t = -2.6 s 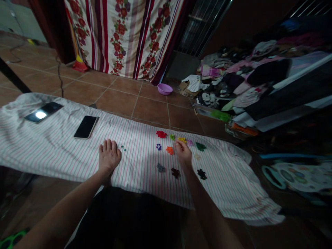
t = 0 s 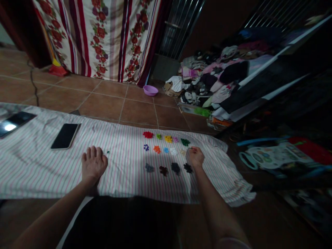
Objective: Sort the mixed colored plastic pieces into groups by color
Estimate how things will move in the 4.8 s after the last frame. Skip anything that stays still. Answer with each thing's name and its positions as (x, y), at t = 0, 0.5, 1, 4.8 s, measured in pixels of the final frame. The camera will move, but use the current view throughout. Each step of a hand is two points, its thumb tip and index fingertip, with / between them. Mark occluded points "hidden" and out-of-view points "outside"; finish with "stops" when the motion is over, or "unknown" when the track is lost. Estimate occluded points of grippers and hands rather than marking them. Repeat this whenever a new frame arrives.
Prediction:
small dark green plastic piece: (108, 151) (108, 151) (108, 151) (191, 144)
left hand: (104, 156)/(100, 149) (104, 156)/(100, 149) (104, 156)/(100, 148) (126, 216)/(128, 204)

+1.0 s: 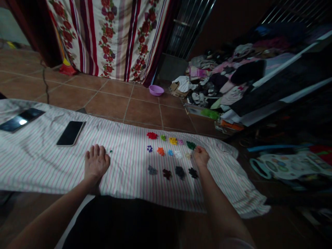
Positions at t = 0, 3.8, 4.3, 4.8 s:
small dark green plastic piece: (111, 151) (197, 148) hidden hidden
left hand: (106, 156)/(103, 147) (126, 219)/(129, 207) unknown

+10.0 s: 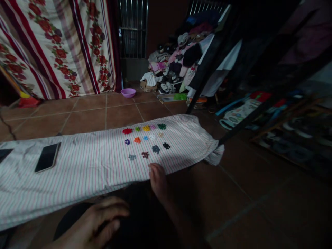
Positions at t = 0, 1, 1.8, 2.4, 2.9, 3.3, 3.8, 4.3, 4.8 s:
left hand: (115, 229)/(127, 219) (125, 161)/(127, 158) stops
right hand: (152, 170)/(148, 167) (167, 143)/(166, 145) (170, 141)/(168, 143) (159, 134)/(157, 135) (159, 133)/(157, 133) (149, 138)/(148, 138) (151, 137)/(149, 138) (149, 138)/(148, 136) (154, 134)/(149, 132)

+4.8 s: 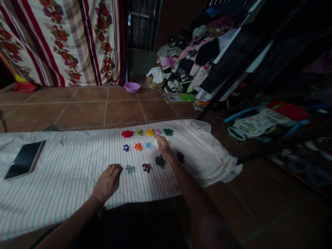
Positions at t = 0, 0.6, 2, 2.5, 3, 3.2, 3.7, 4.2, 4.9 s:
right hand: (158, 140)/(153, 137) (161, 145)/(156, 142) (156, 153)/(153, 153) (136, 146)/(133, 144) (126, 147)/(119, 142) (137, 143)/(132, 140) (134, 149)/(133, 144) (134, 149)/(133, 144) (141, 144)/(139, 141)

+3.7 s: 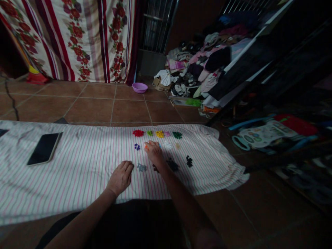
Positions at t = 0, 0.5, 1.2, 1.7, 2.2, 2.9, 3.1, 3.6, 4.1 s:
left hand: (129, 171)/(135, 167) (129, 171)/(135, 168) (130, 171)/(135, 168) (129, 170)/(135, 168) (130, 171)/(135, 168) (134, 172)/(139, 166) (136, 173)/(140, 165) (59, 169)/(54, 163) (47, 160)/(30, 156)
right hand: (145, 148)/(143, 144) (145, 148)/(143, 143) (152, 144)/(150, 141) (158, 148)/(154, 144) (158, 147)/(154, 142) (160, 200)/(155, 195) (165, 215)/(159, 208) (125, 225)/(122, 213) (122, 220)/(118, 211)

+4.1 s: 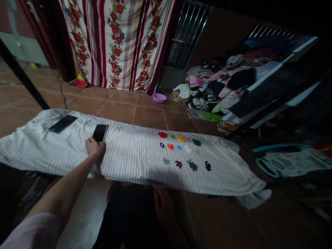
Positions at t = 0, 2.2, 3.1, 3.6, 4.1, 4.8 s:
smartphone in light case: (100, 133) (135, 173) (146, 190) (151, 196) (151, 202) (148, 204)
left hand: (103, 142)/(93, 137) (139, 186)/(125, 175) (135, 194)/(145, 191) (137, 200)/(152, 193) (139, 201)/(150, 203) (137, 201)/(150, 201)
right hand: (156, 193)/(151, 187) (142, 167)/(132, 170) (162, 183)/(146, 181) unknown

